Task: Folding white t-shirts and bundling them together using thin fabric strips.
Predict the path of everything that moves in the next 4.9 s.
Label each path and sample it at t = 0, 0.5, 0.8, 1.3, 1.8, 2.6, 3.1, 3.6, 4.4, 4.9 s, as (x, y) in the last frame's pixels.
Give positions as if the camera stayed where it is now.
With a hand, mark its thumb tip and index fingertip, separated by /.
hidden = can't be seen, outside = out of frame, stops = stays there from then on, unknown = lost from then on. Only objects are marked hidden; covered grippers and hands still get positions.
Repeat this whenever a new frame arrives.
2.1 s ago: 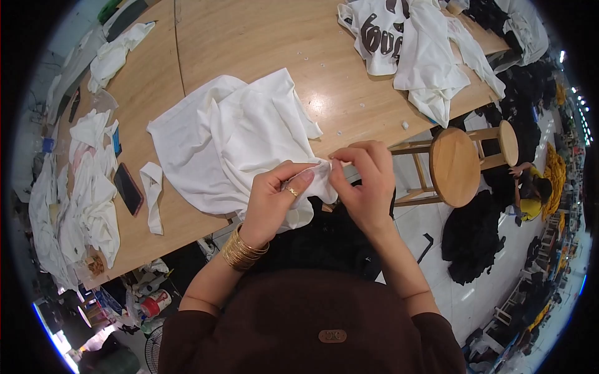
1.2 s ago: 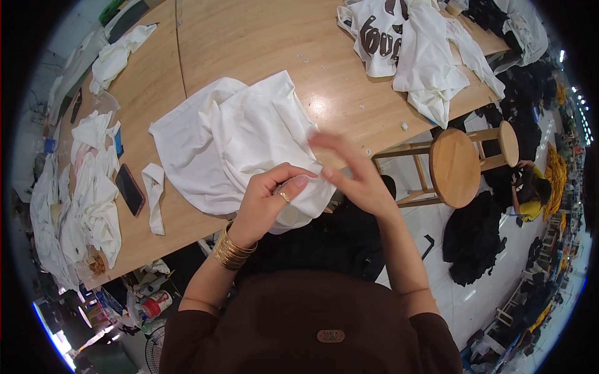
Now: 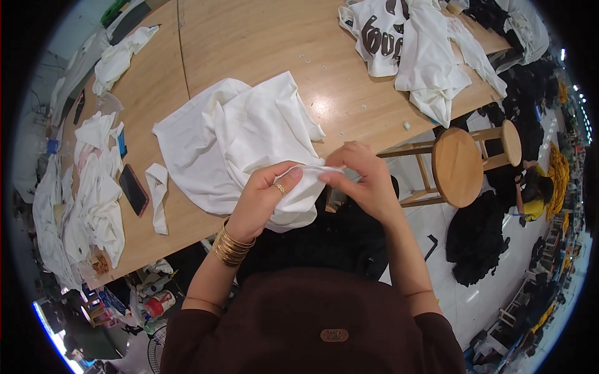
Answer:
white t-shirt with small script logo: (245, 148) (238, 144) (230, 148) (215, 154) (228, 149) (220, 162) (217, 157) stops
left hand: (299, 170)/(311, 172) (305, 162)/(315, 164) (324, 167)/(327, 162) (310, 164)/(311, 161) (318, 168)/(323, 167) (312, 166)/(321, 164) (313, 164)/(313, 163) (310, 166)/(312, 164) (313, 166)/(316, 164) (316, 167)/(318, 165)
right hand: (330, 164)/(340, 159) (342, 159)/(347, 154) (341, 158)/(342, 155) (335, 123)/(342, 126) (339, 155)/(342, 150) (326, 160)/(326, 155) (314, 161)/(317, 153) (333, 149)/(333, 146) (323, 165)/(325, 157) (346, 142)/(352, 135)

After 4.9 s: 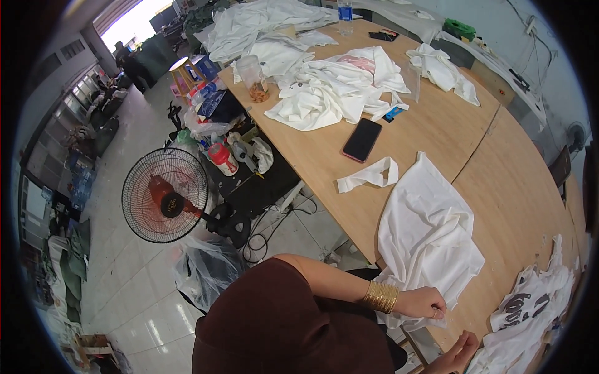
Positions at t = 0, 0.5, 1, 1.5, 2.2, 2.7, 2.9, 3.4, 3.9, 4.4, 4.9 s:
white t-shirt with small script logo: (429, 238) (430, 243) (447, 261) (451, 261) (449, 262) (449, 262) (448, 262) (445, 260) (447, 265) (452, 265) (455, 269)
right hand: (461, 330)/(464, 331) (449, 332)/(452, 332) (449, 335)/(461, 332) (441, 329)/(452, 327) (443, 328)/(451, 329) (440, 329)/(448, 330) (440, 329)/(450, 329) (452, 330)/(458, 328) (457, 332)/(445, 337) (458, 336)/(445, 341) (453, 340)/(468, 338)

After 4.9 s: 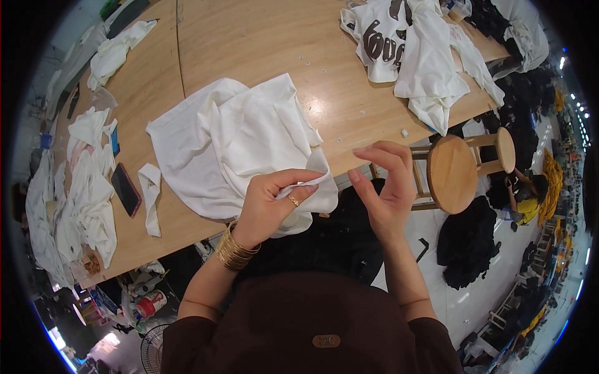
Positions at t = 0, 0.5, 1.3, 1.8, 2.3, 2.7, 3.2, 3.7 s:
white t-shirt with small script logo: (241, 150) (241, 149) (237, 150) (239, 148) (250, 148) (273, 153) (285, 158) (274, 155)
left hand: (311, 188)/(316, 177) (309, 189)/(316, 178) (305, 189)/(311, 177) (304, 189)/(306, 179) (310, 187)/(319, 176) (304, 186)/(310, 179) (303, 179)/(301, 178) (292, 183)/(291, 180)
right hand: (346, 176)/(354, 155) (323, 193)/(325, 176) (324, 192)/(326, 185) (345, 172)/(346, 157) (345, 175)/(352, 164) (339, 173)/(349, 166) (337, 169)/(347, 163) (319, 180)/(324, 176)

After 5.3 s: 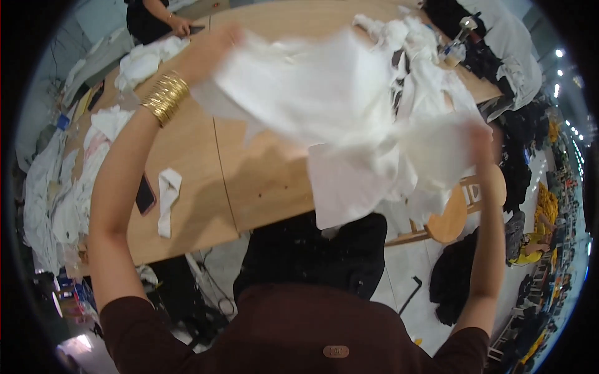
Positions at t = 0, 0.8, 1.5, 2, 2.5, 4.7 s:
white t-shirt with small script logo: (337, 117) (552, 243) (482, 283) (456, 275) (499, 180) (220, 65)
left hand: (233, 32)/(232, 32) (570, 243)/(585, 190) (477, 214)/(480, 211) (442, 237)/(449, 233) (423, 4)/(414, 2) unknown

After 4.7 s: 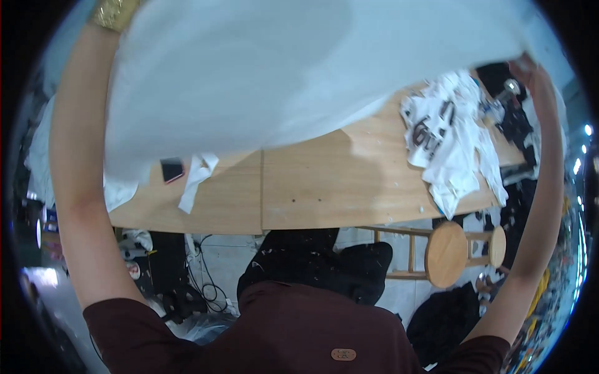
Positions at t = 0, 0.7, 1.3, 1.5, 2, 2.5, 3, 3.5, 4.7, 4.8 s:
white t-shirt with small script logo: (290, 65) (326, 25) (336, 151) (326, 142) (297, 151) (294, 152) (296, 158) (301, 160) (305, 148) (305, 147)
right hand: (534, 63)/(525, 52) (503, 58)/(498, 52) (442, 195)/(441, 188) (443, 162)/(442, 156) (305, 225)/(298, 221) (298, 218)/(293, 210) (324, 239)/(321, 229) (329, 239)/(320, 224) (309, 209)/(303, 204) (309, 211)/(304, 205)

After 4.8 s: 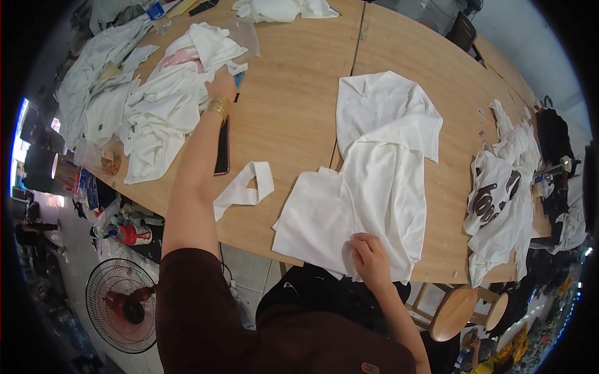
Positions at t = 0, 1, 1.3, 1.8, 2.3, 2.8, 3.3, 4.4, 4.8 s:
white t-shirt with small script logo: (374, 180) (380, 189) (369, 186) (374, 187) (370, 182) (372, 194) (373, 197) (375, 196) (379, 199)
blue thread snips: (239, 79) hidden hidden hidden hidden (236, 83) (222, 86) (388, 266) (377, 260)
thin white fabric strip: (236, 68) (276, 71) (257, 76) (266, 77) (260, 80) (240, 92) (235, 96) stops
left hand: (233, 86)/(228, 82) (276, 84)/(274, 82) (263, 86)/(260, 81) (265, 90)/(257, 84) (257, 86)/(255, 83) (238, 79)/(231, 79) (218, 76)/(222, 58) (356, 241)/(358, 237) (369, 236)/(367, 233)
right hand: (357, 250)/(354, 243) (393, 244)/(390, 240) (390, 246)/(387, 243) (394, 256)/(394, 253) (389, 260)/(388, 256) (392, 263)/(392, 257) (389, 262)/(388, 256) (379, 263)/(379, 256) (365, 259)/(375, 259)

